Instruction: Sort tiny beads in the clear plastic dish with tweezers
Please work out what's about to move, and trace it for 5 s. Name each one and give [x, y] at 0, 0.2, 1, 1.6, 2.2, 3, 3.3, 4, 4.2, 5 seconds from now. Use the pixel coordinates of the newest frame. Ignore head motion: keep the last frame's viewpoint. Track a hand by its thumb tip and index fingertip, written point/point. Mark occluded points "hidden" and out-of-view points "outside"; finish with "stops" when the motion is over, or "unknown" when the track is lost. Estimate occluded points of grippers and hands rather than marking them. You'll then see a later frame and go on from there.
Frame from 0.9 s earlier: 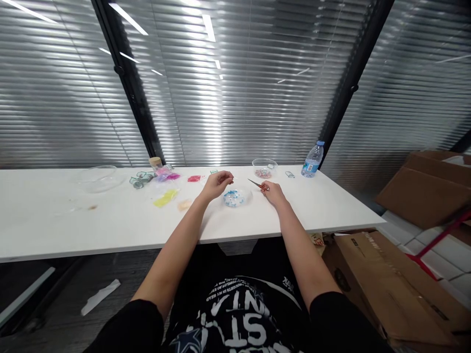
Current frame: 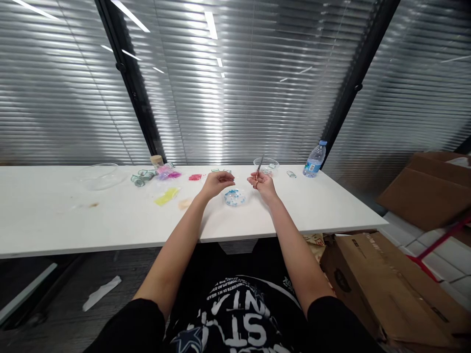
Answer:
small rose-gold scissors: [258, 173] [251, 173] [256, 179] [241, 200] [241, 201] [242, 201] [243, 201] [250, 198] stops
left hand: [237, 184]/[233, 180] [237, 183]/[234, 181] [234, 178]/[233, 177] [238, 179]/[236, 175] [240, 182]/[238, 173] [240, 184]/[238, 175] [239, 183]/[238, 174] [234, 180]/[236, 177] [233, 181]/[234, 181] [232, 269]/[240, 268]
right hand: [248, 179]/[251, 176] [243, 178]/[247, 175] [249, 181]/[249, 184] [235, 205]/[234, 207] [235, 204]/[233, 205] [235, 204]/[236, 212] [237, 203]/[235, 209] [243, 200]/[241, 205] stops

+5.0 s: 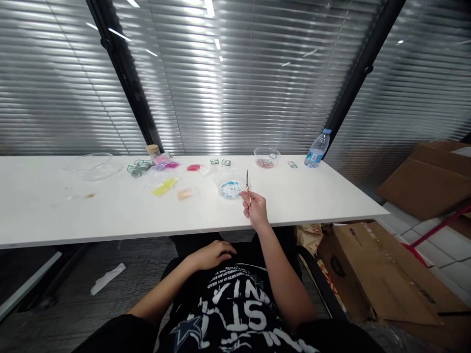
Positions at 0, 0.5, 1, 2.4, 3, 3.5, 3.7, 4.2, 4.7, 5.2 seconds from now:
small rose-gold scissors: [247, 189] [247, 188] [248, 189] [244, 185] [243, 186] [240, 191] [241, 192] [237, 193] stops
left hand: [231, 257]/[239, 256] [236, 263]/[241, 270] [232, 259]/[233, 262] [225, 183]/[225, 183] [227, 181]/[228, 182] [217, 172]/[218, 173] [217, 173]/[216, 174] [222, 177]/[221, 176] [226, 180]/[217, 173] [227, 181]/[218, 174]
right hand: [241, 193]/[240, 196] [240, 193]/[240, 197] [240, 193]/[240, 196] [240, 194]/[240, 185] [241, 192]/[239, 184] [237, 195]/[236, 194] [236, 196]/[242, 195] [230, 199]/[239, 208] stops

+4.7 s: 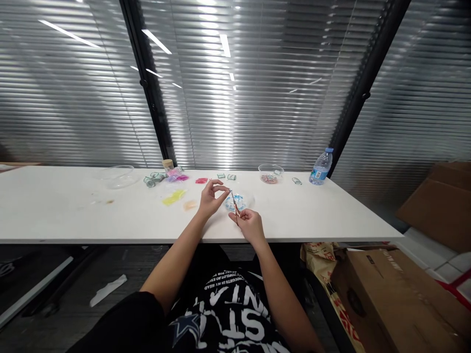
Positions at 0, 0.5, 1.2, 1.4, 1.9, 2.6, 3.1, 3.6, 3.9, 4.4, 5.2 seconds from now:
small rose-gold scissors: [236, 207] [236, 207] [237, 208] [237, 208] [241, 205] [249, 201] [249, 200] [249, 200] [249, 201] [246, 201] [239, 205]
left hand: [230, 192]/[222, 185] [230, 193]/[223, 186] [231, 193]/[225, 186] [231, 193]/[225, 186] [230, 192]/[224, 185] [236, 193]/[239, 195] [237, 199]/[238, 198] [237, 198]/[240, 198] [236, 191]/[242, 191] [232, 188]/[231, 187] [234, 191]/[232, 190]
right hand: [230, 213]/[239, 222] [231, 213]/[240, 222] [232, 212]/[240, 223] [232, 212]/[240, 223] [235, 209]/[243, 221] [245, 205]/[249, 219] [245, 205]/[248, 218] [244, 205]/[249, 218] [244, 206]/[248, 218] [241, 206]/[246, 219] [234, 211]/[243, 222]

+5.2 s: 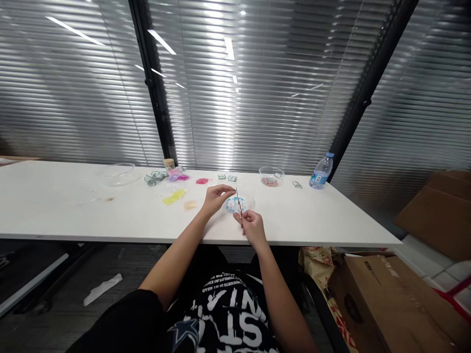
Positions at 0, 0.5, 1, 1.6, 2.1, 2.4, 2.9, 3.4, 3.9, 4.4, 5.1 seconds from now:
small rose-gold scissors: [240, 207] [239, 207] [239, 208] [240, 208] [240, 208] [240, 208] [240, 209] [251, 203] stops
left hand: [235, 192]/[233, 192] [235, 191]/[233, 190] [235, 191]/[233, 190] [236, 191]/[234, 191] [236, 192]/[235, 193] [236, 192]/[235, 192] [236, 192]/[234, 193] [233, 187]/[232, 189] [233, 195]/[236, 197] [234, 199]/[238, 199] [236, 201]/[239, 201]
right hand: [234, 213]/[243, 223] [234, 213]/[243, 224] [234, 213]/[242, 225] [234, 213]/[242, 225] [235, 213]/[243, 225] [234, 213]/[242, 226] [235, 213]/[243, 226] [246, 207]/[249, 221] stops

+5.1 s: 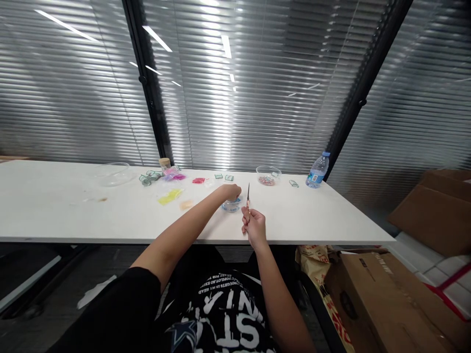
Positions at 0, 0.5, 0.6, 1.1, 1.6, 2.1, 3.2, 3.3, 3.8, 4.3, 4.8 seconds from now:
small rose-gold scissors: [248, 202] [247, 202] [247, 203] [239, 210] [234, 209] [235, 209] [238, 208] [238, 208] [239, 207] [242, 205] [251, 201]
left hand: [233, 201]/[236, 201] [228, 189]/[230, 191] [228, 189]/[231, 190] [226, 184]/[227, 182] [226, 192]/[228, 191] [227, 197]/[230, 195] [232, 195]/[235, 194] [233, 195]/[235, 194] [234, 195]/[236, 194] [236, 182]/[238, 183] [235, 191]/[235, 191]
right hand: [243, 206]/[246, 220] [242, 207]/[246, 220] [242, 207]/[245, 220] [233, 213]/[242, 225] [232, 217]/[242, 228] [231, 217]/[241, 228] [234, 212]/[242, 224] [235, 212]/[242, 224] [235, 211]/[242, 223] [238, 209]/[245, 222] [245, 206]/[248, 218]

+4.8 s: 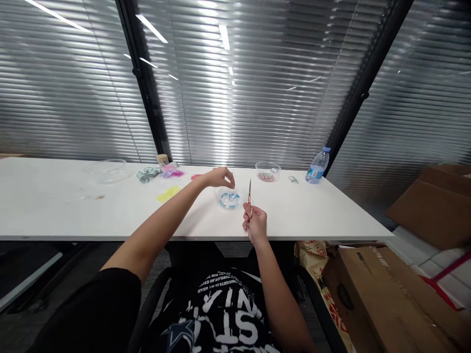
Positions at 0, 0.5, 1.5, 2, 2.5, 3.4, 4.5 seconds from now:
left hand: [234, 188]/[233, 187] [237, 197]/[230, 195] [231, 196]/[236, 197] unknown

